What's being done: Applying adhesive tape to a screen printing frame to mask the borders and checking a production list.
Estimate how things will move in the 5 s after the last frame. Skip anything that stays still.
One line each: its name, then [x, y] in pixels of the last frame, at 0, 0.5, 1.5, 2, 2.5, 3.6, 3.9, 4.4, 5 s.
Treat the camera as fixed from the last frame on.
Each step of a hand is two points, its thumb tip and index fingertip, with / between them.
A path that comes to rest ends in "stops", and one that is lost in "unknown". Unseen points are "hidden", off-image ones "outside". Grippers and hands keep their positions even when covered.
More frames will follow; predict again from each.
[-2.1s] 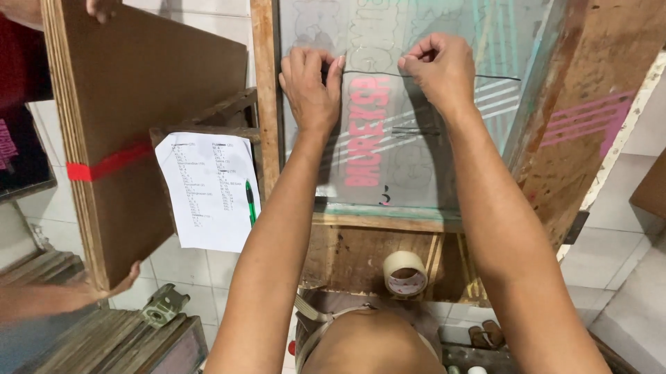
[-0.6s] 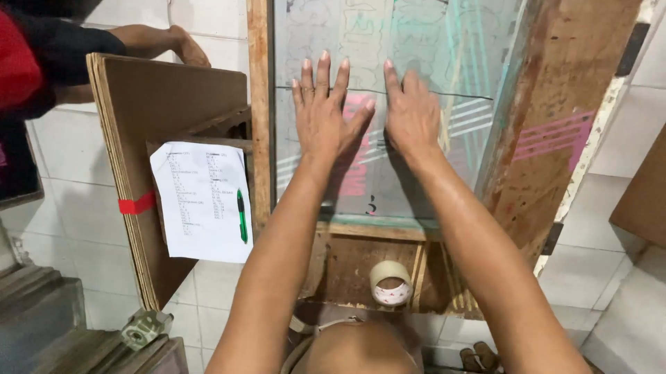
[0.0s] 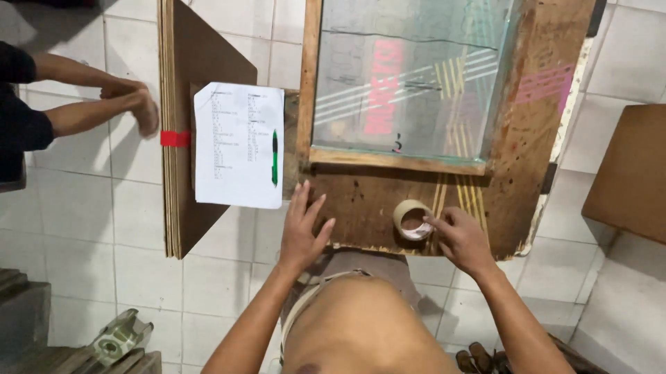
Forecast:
roll of clear packing tape: [413, 220] [361, 250] [321, 244] [236, 243] [171, 263] [166, 243] [169, 240] stops
green ballpoint pen: [275, 157] [275, 157] [275, 157] [278, 136] [236, 158] [242, 163] [247, 165] [244, 166] [240, 162]
left hand: [335, 217]/[328, 191] [349, 253]/[344, 226] [303, 235]/[305, 232] [206, 246]/[209, 246] [144, 256]/[151, 258] [139, 237]/[145, 238] [142, 232]/[147, 233] [143, 231]/[153, 233] [147, 232]/[157, 234]
right hand: [441, 228]/[429, 217] [376, 267]/[376, 263] [328, 268]/[332, 263] [265, 157]/[266, 146] [231, 164]/[222, 145] [215, 149]/[215, 145] stops

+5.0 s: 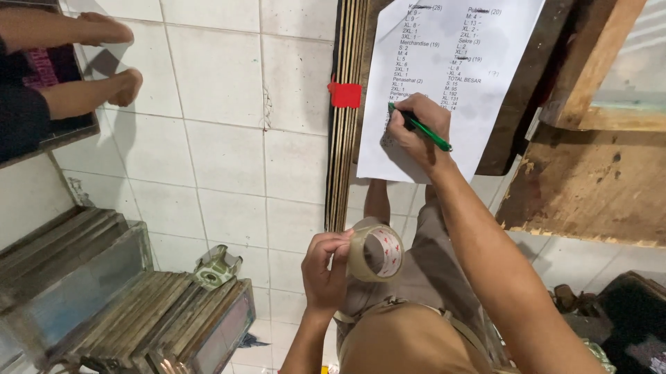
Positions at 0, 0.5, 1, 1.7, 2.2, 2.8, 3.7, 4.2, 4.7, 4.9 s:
roll of clear packing tape: [376, 252] [385, 278] [440, 283] outside outside outside hidden hidden outside outside
green ballpoint pen: [420, 127] [463, 95] [429, 104] stops
left hand: [342, 246]/[349, 245] [358, 265]/[360, 264] [420, 271]/[416, 266] outside outside outside unknown
right hand: [400, 113]/[396, 108] [437, 114]/[448, 130] [434, 313]/[457, 299] outside outside outside unknown

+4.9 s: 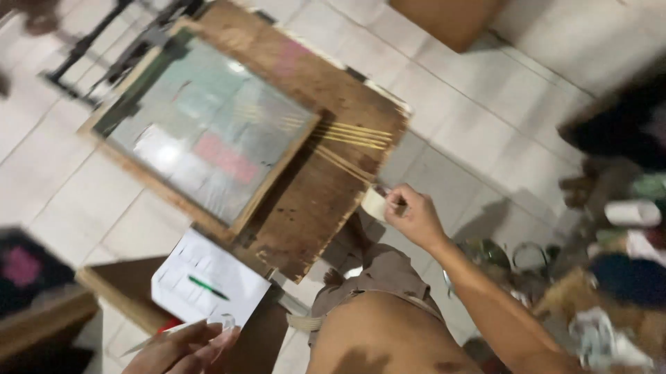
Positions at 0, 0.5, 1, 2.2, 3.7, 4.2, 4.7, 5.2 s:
roll of clear packing tape: [378, 204] [535, 293] [556, 266] hidden hidden hidden hidden hidden
strip of clear tape: [223, 322] [404, 294] [500, 277] [269, 281] [300, 273] [307, 277] [382, 228] [438, 230]
left hand: [222, 352]/[232, 331] [413, 317]/[403, 311] [501, 278]/[482, 271] [251, 291]/[247, 296] [273, 297]/[273, 292] [280, 300]/[258, 289] [224, 307]/[198, 317] [191, 362]/outside
right hand: [385, 208]/[390, 207] [539, 301]/[544, 295] [544, 265]/[551, 258] [289, 275]/[292, 278] [323, 257]/[322, 251] [324, 256]/[330, 254] [381, 220]/[388, 219] [427, 221]/[437, 222]

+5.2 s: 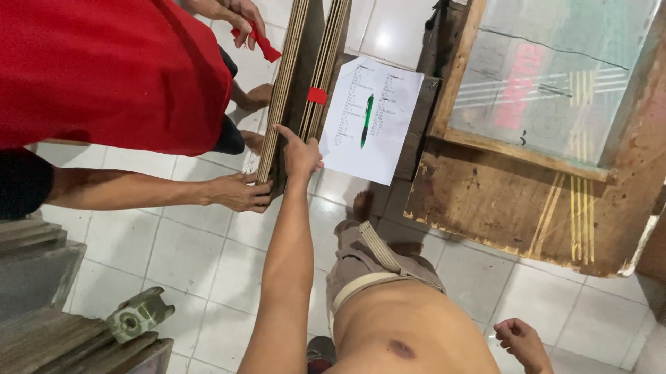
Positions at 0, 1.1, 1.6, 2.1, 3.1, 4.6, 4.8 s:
strip of clear tape: [490, 332] [467, 296] [468, 297] [472, 301] hidden hidden hidden
left hand: [308, 140]/[271, 125] [311, 145]/[280, 129] [369, 189]/[354, 161] [354, 165]/[337, 139] [296, 155]/[262, 149] [298, 164]/[266, 155] [298, 166]/[268, 155]
right hand: [496, 320]/[499, 330] [489, 313]/[488, 321] [484, 312]/[487, 318] [485, 308]/[487, 316] [484, 304]/[485, 310] [489, 298]/[491, 305] [487, 298]/[491, 305]

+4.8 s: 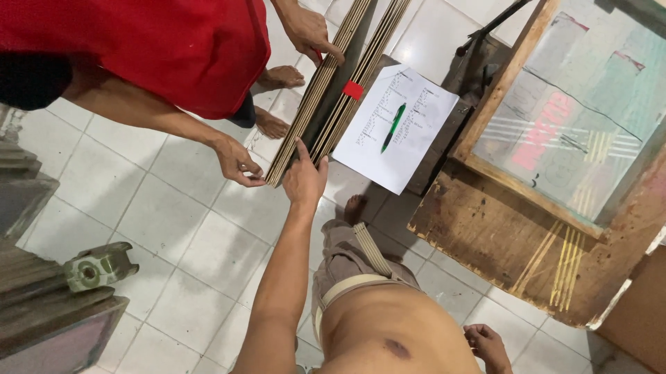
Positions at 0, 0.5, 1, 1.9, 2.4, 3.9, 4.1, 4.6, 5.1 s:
left hand: [323, 157]/[295, 138] [324, 158]/[297, 138] [324, 158]/[297, 139] [324, 159]/[297, 138] [325, 159]/[298, 139] [338, 166]/[317, 145] [370, 188]/[356, 163] [373, 195]/[364, 176] [378, 198]/[370, 181]

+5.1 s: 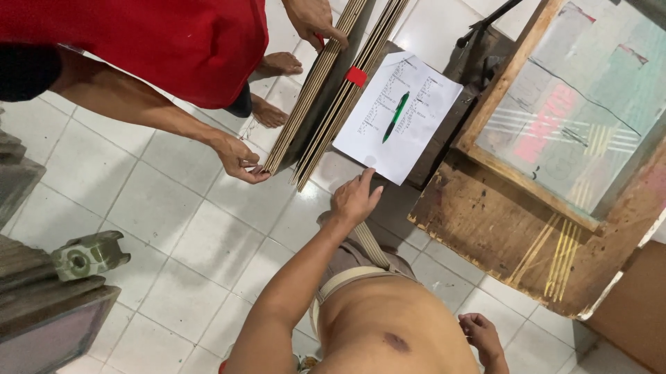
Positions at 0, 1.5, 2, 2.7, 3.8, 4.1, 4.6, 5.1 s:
strip of clear tape: hidden [513, 269] [522, 241] [490, 251] [481, 251] [478, 251] [476, 248] [495, 242]
left hand: [380, 187]/[372, 171] [475, 220]/[486, 271] [453, 168]/[444, 153] [328, 131]/[323, 124] [324, 130]/[326, 125] [328, 129]/[327, 126] [333, 132]/[328, 125] [466, 188]/[483, 228]
right hand: [461, 314]/[463, 321] [525, 273]/[525, 274] [532, 240]/[529, 244] [497, 251]/[499, 256] [488, 252]/[487, 258] [487, 253]/[487, 259] [484, 249]/[485, 255] [502, 244]/[502, 245]

